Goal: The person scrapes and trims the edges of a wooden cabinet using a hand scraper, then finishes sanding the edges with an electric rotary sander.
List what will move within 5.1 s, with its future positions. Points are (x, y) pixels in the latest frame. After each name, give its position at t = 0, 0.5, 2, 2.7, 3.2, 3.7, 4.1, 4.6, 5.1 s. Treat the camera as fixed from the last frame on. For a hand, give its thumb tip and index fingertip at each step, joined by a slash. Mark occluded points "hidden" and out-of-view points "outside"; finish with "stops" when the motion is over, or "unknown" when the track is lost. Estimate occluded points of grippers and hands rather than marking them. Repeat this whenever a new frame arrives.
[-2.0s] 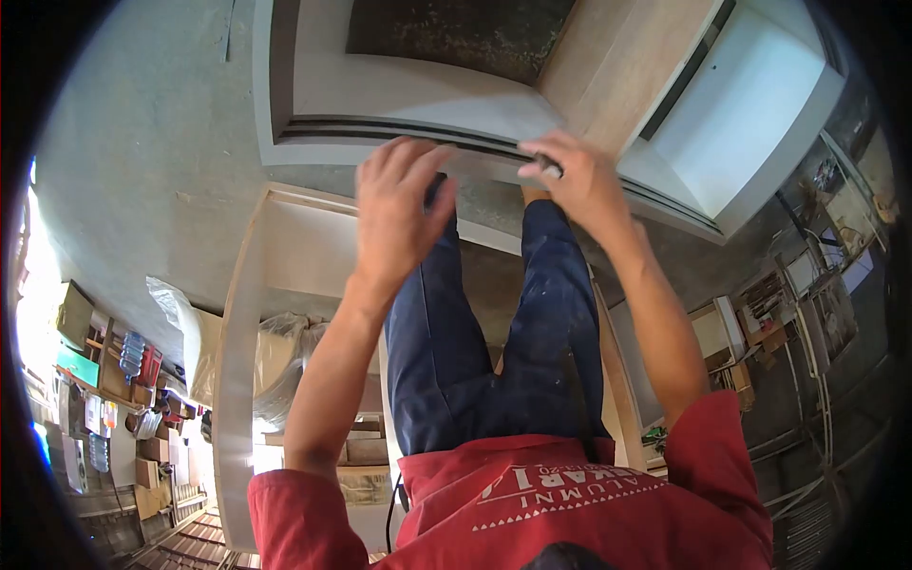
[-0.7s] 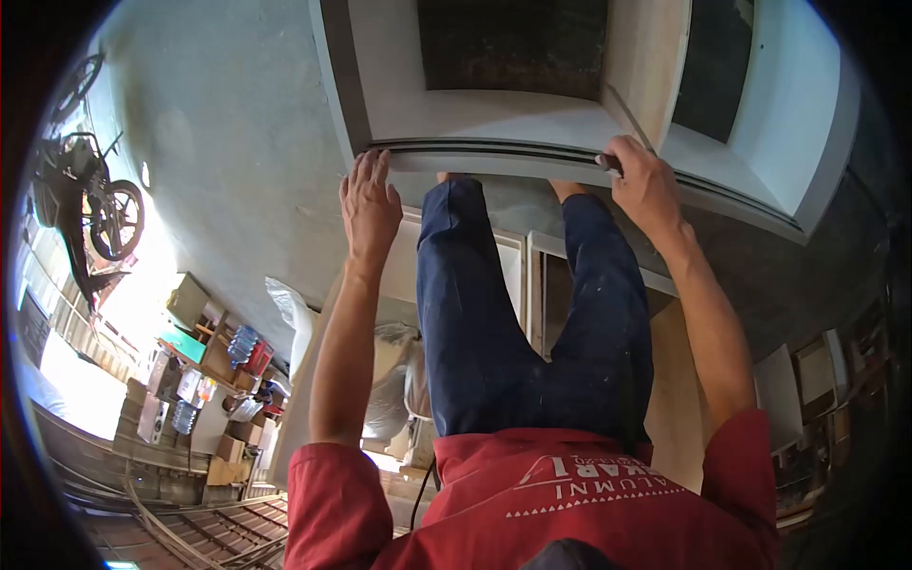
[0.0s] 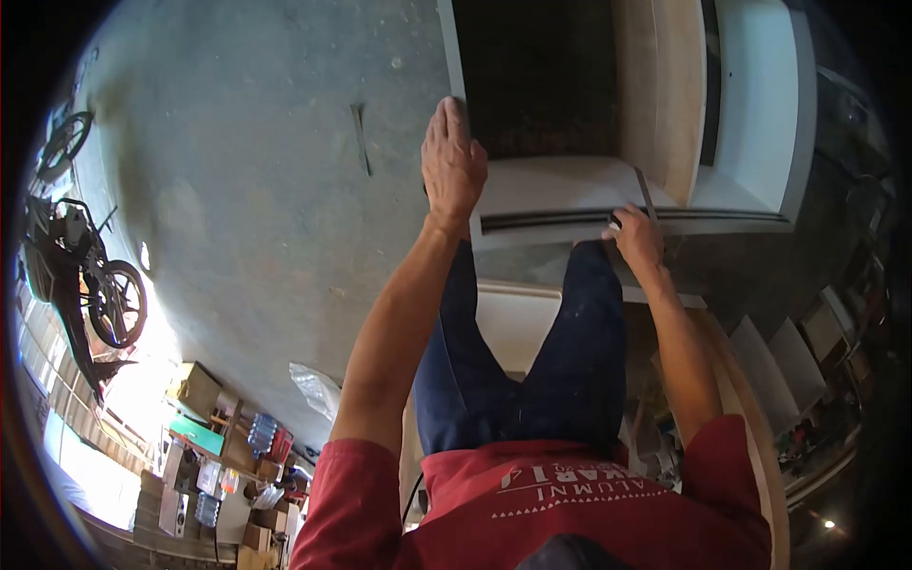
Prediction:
long metal scraper blade with dark handle: (646, 197) (659, 205) (643, 242) (563, 219) (482, 125) (488, 137) (490, 190) (527, 191) (349, 305)
left hand: (473, 143)/(451, 98) (440, 71)/(464, 64) (453, 210)/(477, 204) (464, 174)/(485, 174) (465, 82)/(474, 85) (474, 122)/(472, 117) (478, 178)/(472, 174) outside outside
right hand: (606, 229)/(616, 217) (609, 230)/(616, 220) (605, 228)/(609, 224) (527, 256)/(522, 287) (458, 148)/(460, 188) (460, 174)/(469, 210) (469, 228)/(475, 258) (468, 257)/(469, 290) (294, 358)/(267, 366)

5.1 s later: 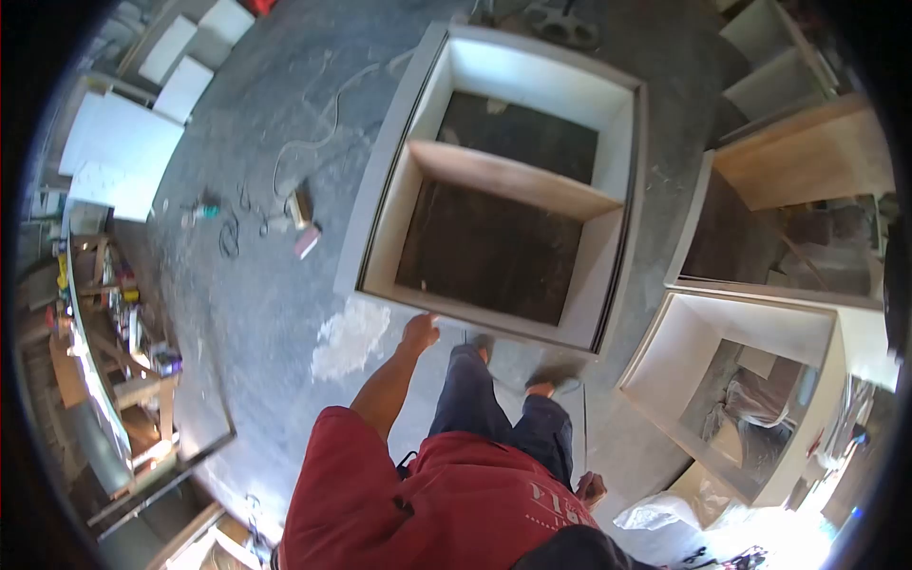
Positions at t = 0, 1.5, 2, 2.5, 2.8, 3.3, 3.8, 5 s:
long metal scraper blade with dark handle: (586, 435) (352, 463) (389, 463) (419, 381) (409, 321) (402, 301) (400, 304) (387, 300)
left hand: (435, 331)/(435, 318) (279, 312)/(290, 299) (326, 301)/(343, 291) (382, 302)/(395, 288) (367, 306)/(382, 295) (418, 299)/(421, 303) (431, 312)/(426, 311) (404, 306)/(404, 308)
right hand: (589, 471)/(583, 486) (369, 456)/(364, 458) (378, 448)/(376, 446) (390, 402)/(371, 394) (379, 342)/(362, 338) (390, 308)/(371, 308) (404, 310)/(385, 309) (392, 314)/(375, 311)

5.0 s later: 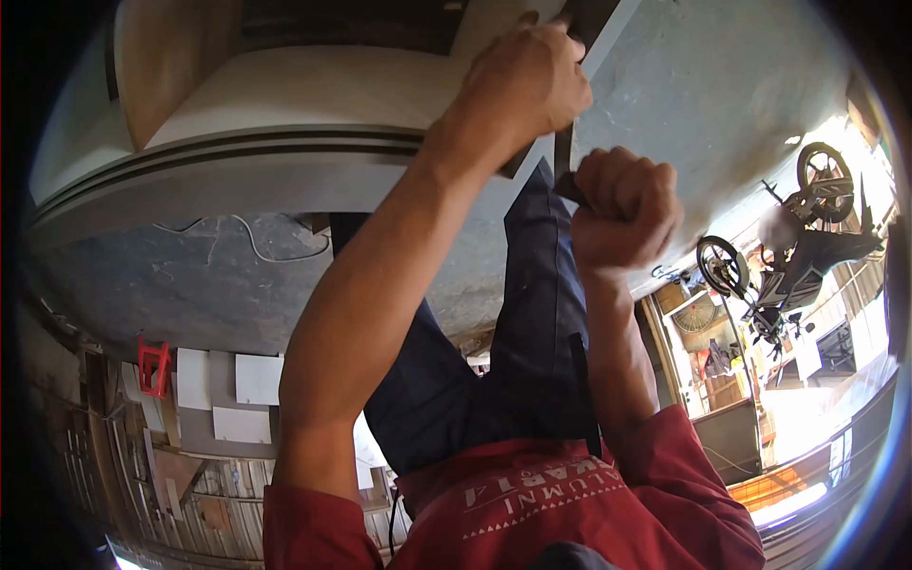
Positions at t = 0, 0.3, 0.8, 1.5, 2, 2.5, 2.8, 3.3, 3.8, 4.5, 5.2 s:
long metal scraper blade with dark handle: (564, 131) (541, 140) (538, 93) (527, 104) (505, 112) (485, 172) (496, 173) (553, 156) (632, 138) (797, 119) (812, 84)
left hand: (572, 74)/(566, 70) (547, 77)/(552, 67) (530, 103)/(536, 95) (512, 135)/(530, 127) (496, 126)/(514, 121) (464, 166)/(458, 160) (475, 161)/(462, 160) (471, 165)/(467, 145) (532, 224)/(519, 224) (409, 184)/(396, 165) (315, 241)/(311, 219)
right hand: (655, 161)/(622, 204) (628, 163)/(595, 201) (610, 166)/(589, 211) (585, 186)/(569, 230) (579, 175)/(566, 223) (504, 285)/(537, 293) (497, 281)/(526, 292) (591, 243)/(604, 261) (665, 288)/(656, 295) (744, 418)/(706, 380) (635, 542)/(641, 465)

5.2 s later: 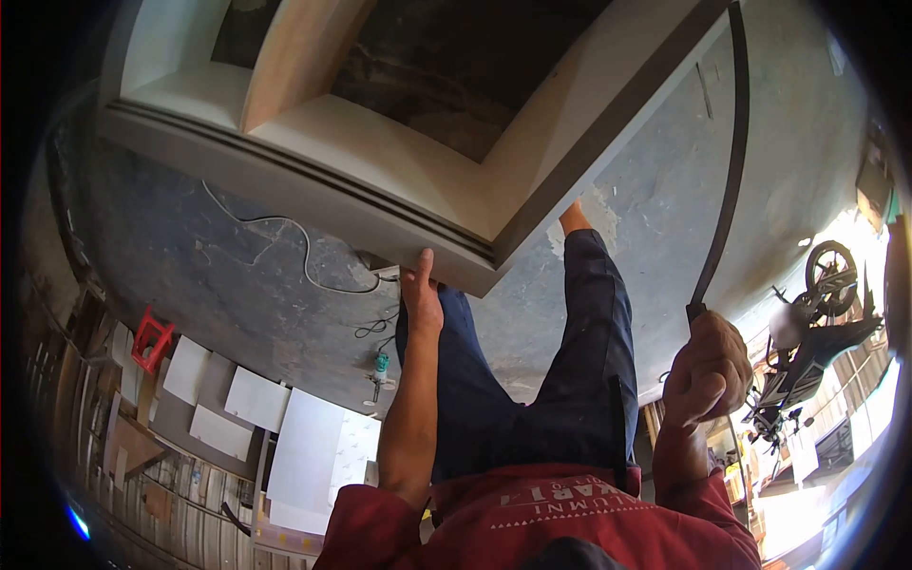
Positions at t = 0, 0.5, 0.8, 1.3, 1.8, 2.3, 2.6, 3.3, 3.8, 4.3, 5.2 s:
long metal scraper blade with dark handle: (738, 157) (575, 160) (560, 174) (498, 263) (430, 481) (396, 483) (246, 456) (70, 394) (45, 344) (60, 244) (50, 219)
left hand: (421, 253)/(413, 239) (358, 227)/(369, 213) (357, 242)/(365, 225) (397, 267)/(408, 263) (277, 324)/(282, 320) (342, 395)/(344, 392) (229, 370)/(231, 360) (74, 384)/(75, 371) (53, 316)/(61, 310) (57, 248)/(63, 251) (47, 221)/(54, 227)
right hand: (717, 377)/(698, 376) (558, 433)/(594, 439) (548, 423)/(585, 434) (519, 395)/(544, 421) (452, 505)/(486, 508) (399, 491)/(431, 495) (242, 459)/(258, 461) (59, 408)/(63, 399) unknown

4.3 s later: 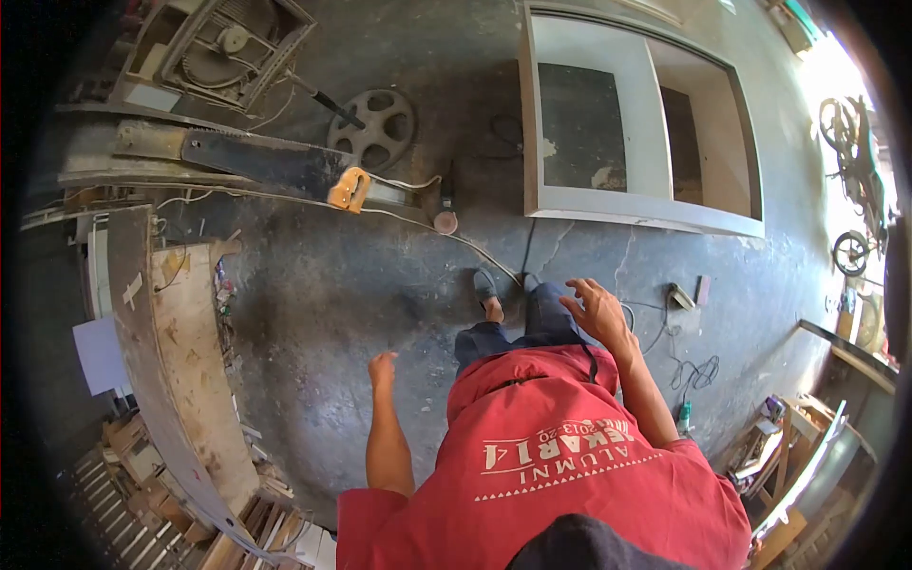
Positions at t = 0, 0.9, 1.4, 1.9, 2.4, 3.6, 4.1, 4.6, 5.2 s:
long metal scraper blade with dark handle: (395, 346) (438, 280) (472, 186) (462, 192) (454, 196) (358, 343) (427, 318) (467, 319) (531, 318)
teal rotary sander with round disc: (446, 207) (446, 207) (446, 207) (446, 207) (446, 207) (430, 257) (439, 264) (460, 268) (460, 268)
left hand: (390, 351)/(397, 357) (435, 281)/(440, 294) (480, 185)/(478, 197) (502, 159)/(499, 161) (489, 190)/(486, 188) (409, 335)/(400, 341) (429, 328)/(431, 339) (477, 331)/(482, 335) (519, 335)/(510, 338)
right hand: (563, 299)/(571, 283) (555, 276)/(564, 266) (574, 231)/(562, 239) (579, 208)/(563, 215) (582, 198)/(572, 212) (586, 198)/(573, 212) (560, 239)/(565, 239) (608, 284)/(608, 286) (598, 408)/(602, 408)

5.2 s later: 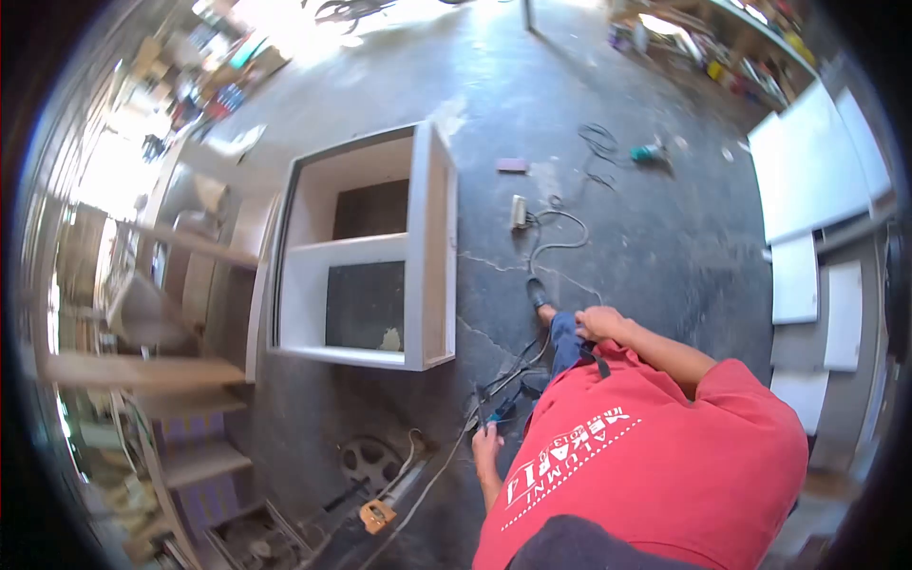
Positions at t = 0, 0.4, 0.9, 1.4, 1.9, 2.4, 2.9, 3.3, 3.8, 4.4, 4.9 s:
long metal scraper blade with dark handle: (480, 409) (609, 314) (735, 210) (742, 147) (758, 117) (744, 89) hidden hidden hidden hidden hidden
left hand: (492, 422)/(499, 426) (601, 330)/(605, 333) (709, 211)/(705, 222) (719, 128)/(713, 136) (753, 106)/(746, 107) (746, 72)/(744, 74) (701, 60)/(695, 59) (744, 125)/(745, 124) (764, 120)/(765, 121) (783, 154)/(782, 156) (778, 196)/(777, 198)
right hand: (578, 335)/(582, 326) (645, 308)/(648, 276) (751, 211)/(750, 211) (751, 168)/(755, 173) (758, 125)/(751, 134) (752, 97)/(748, 98) (747, 80)/(745, 84) (714, 51)/(711, 51) (691, 33)/(692, 33) (708, 100)/(706, 100) (704, 121)/(705, 120)

